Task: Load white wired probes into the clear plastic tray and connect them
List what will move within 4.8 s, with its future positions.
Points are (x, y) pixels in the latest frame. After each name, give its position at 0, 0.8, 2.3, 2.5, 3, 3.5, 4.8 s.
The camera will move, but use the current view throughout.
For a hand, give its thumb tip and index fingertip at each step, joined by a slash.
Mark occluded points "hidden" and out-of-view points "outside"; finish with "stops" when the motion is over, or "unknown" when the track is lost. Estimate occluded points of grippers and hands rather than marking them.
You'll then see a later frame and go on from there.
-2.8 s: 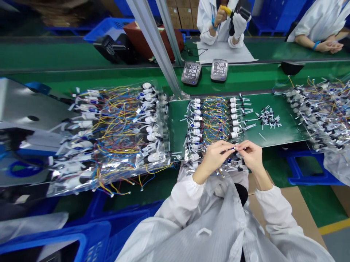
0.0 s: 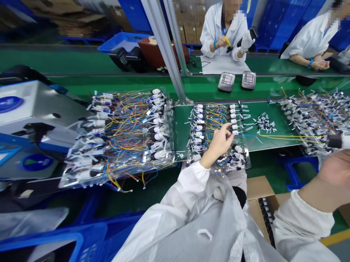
white wired probe: (341, 141) (321, 138) (305, 144) (314, 142) (312, 145) (254, 140) (237, 139)
left hand: (233, 136)/(234, 126) (225, 141)/(226, 133) (221, 127)/(218, 124) (220, 123)/(213, 120) (223, 124)/(219, 122) (163, 119)/(164, 111) (235, 141)/(235, 138)
right hand: outside outside (344, 152)/(340, 151) outside/(346, 154) outside/(344, 155) (271, 135)/(272, 136) (237, 139)/(240, 136)

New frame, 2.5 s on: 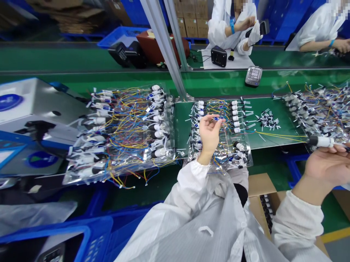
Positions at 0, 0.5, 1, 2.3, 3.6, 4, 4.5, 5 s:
white wired probe: (323, 141) (320, 143) (258, 138) (239, 136) (239, 138) (239, 146) (240, 145) (239, 138)
left hand: (221, 120)/(214, 117) (224, 121)/(220, 119) (161, 116)/(161, 108) (237, 138)/(237, 135) (234, 137)/(235, 132) (238, 136)/(240, 133) (235, 140)/(239, 136) (236, 142)/(238, 139)
right hand: outside outside (274, 133)/(276, 134) (238, 137)/(242, 134) (243, 144)/(244, 142) (242, 146)/(240, 144) (250, 151)/(243, 146) (244, 141)/(242, 138)

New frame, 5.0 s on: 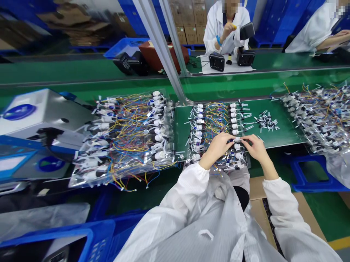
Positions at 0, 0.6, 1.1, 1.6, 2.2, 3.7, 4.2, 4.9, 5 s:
white wired probe: (235, 132) (239, 130) (262, 130) (263, 129) (269, 131) (265, 104) (286, 113) (294, 117) (295, 118)
white wired probe: (235, 126) (235, 126) (235, 126) (235, 126) (235, 126) hidden hidden (289, 112) (292, 105)
left hand: (234, 143)/(237, 140) (230, 144)/(233, 139) (227, 125)/(229, 114) (226, 124)/(227, 123) (231, 124)/(237, 115) (222, 164)/(224, 143) (256, 123)/(253, 104) (286, 71)/(289, 74) (279, 60)/(281, 64)
right hand: (243, 143)/(240, 139) (250, 126)/(252, 128) (281, 128)/(282, 131) (281, 129)/(282, 132) (294, 131)/(294, 135) (268, 75)/(270, 80) (280, 95)/(283, 98) (334, 89)/(333, 93) (349, 79)/(345, 86)

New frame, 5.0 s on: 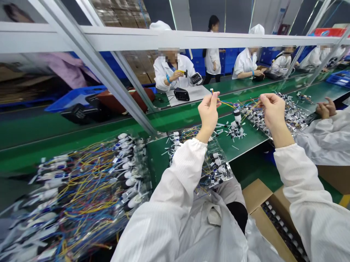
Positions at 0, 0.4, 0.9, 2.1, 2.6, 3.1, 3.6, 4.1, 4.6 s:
white wired probe: (249, 123) (253, 125) (236, 131) stops
white wired probe: (237, 116) (167, 124) hidden (235, 155) (247, 140) (255, 136) (212, 145) stops
left hand: (215, 93)/(219, 93) (187, 84)/(191, 86) (200, 107)/(204, 110) (168, 142)/(170, 140) (211, 156)/(209, 133) (197, 178)/(201, 180) (168, 157)/(170, 155) (204, 140)/(202, 138) (210, 142)/(210, 139)
right hand: (260, 94)/(261, 98) (253, 92)/(254, 97) (227, 118)/(229, 114) (230, 162)/(225, 153) (242, 149)/(242, 136) (250, 147)/(252, 124) (216, 146)/(218, 142) (225, 144)/(226, 141) (214, 139)/(213, 137)

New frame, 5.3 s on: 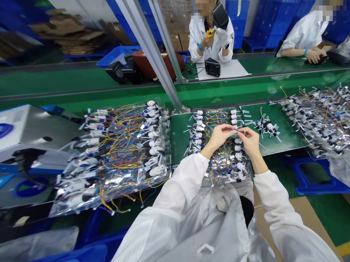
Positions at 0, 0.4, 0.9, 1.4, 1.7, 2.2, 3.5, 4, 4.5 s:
white wired probe: (270, 127) (270, 127) (270, 127) (270, 127) (270, 127) (270, 127) (271, 126) (308, 73) (339, 45)
left hand: (237, 132)/(235, 129) (237, 133)/(235, 129) (238, 134)/(236, 131) (238, 133)/(235, 130) (238, 134)/(236, 132) (236, 134)/(234, 132) (241, 146)/(242, 141) (255, 124)/(252, 109) (264, 121)/(260, 123)
right hand: (238, 132)/(238, 132) (238, 132)/(239, 132) (239, 132)/(240, 132) (238, 132)/(240, 133) (238, 133)/(239, 134) (237, 134)/(239, 134) (280, 131)/(279, 131) (337, 61)/(332, 64) unknown

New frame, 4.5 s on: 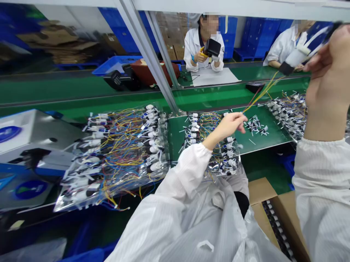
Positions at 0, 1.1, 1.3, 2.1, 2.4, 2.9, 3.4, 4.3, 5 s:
white wired probe: (294, 60) (227, 133) (226, 133) (226, 133) (226, 133) (227, 133) (227, 134) (227, 135) (226, 129)
left hand: (248, 117)/(246, 119) (197, 108)/(198, 116) (211, 103)/(215, 115) (228, 127)/(229, 124) (229, 129)/(229, 126) (229, 129)/(229, 127) (229, 132)/(229, 129) (229, 132)/(229, 130) (223, 126)/(226, 124)

